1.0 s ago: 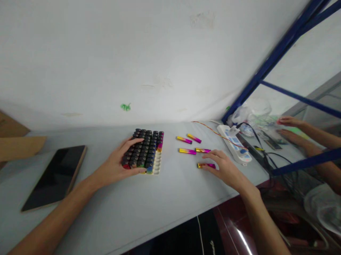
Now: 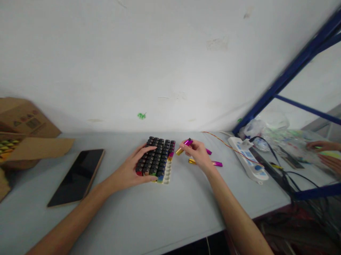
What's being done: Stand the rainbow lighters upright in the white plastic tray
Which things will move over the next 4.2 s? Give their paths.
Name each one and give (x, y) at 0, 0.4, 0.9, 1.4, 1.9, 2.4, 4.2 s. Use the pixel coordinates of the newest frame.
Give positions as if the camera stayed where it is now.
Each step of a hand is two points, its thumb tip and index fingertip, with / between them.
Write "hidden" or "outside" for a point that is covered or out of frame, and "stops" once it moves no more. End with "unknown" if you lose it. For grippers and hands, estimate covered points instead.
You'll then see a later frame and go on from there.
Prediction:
yellow-magenta gradient lighter: (184, 147) (187, 147) (188, 150) (186, 149) (175, 155) (172, 156) (170, 156)
yellow-magenta gradient lighter: (193, 161) (193, 161) (193, 161) (193, 161) (193, 161) (193, 161) (187, 151)
right hand: (181, 142)/(182, 149) (182, 143)/(184, 154) (183, 147)/(188, 158) (179, 148)/(182, 154) (172, 155)/(177, 162) (168, 159)/(171, 158) (180, 147)/(185, 159)

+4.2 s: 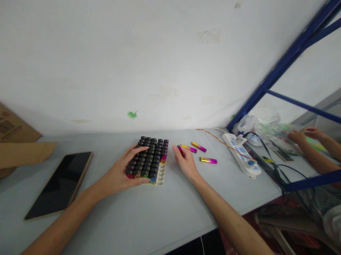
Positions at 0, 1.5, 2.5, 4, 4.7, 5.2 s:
yellow-magenta gradient lighter: (180, 150) (164, 161) stops
yellow-magenta gradient lighter: (208, 160) (208, 160) (202, 152) (175, 157) (163, 165) (163, 166)
right hand: (173, 146)/(179, 158) (161, 163)/(165, 165) (196, 152)/(196, 149) (171, 153)/(176, 160) (159, 171)/(165, 172) (186, 148)/(187, 147)

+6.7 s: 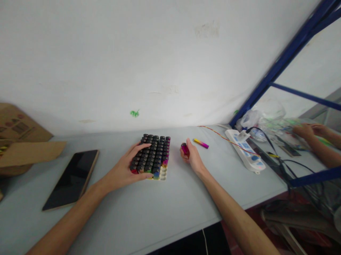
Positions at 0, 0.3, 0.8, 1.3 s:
yellow-magenta gradient lighter: (185, 149) (187, 148) (184, 145) (163, 171)
right hand: (185, 139)/(184, 155) (184, 140)/(186, 153) (183, 143)/(180, 145) (167, 167)/(167, 166)

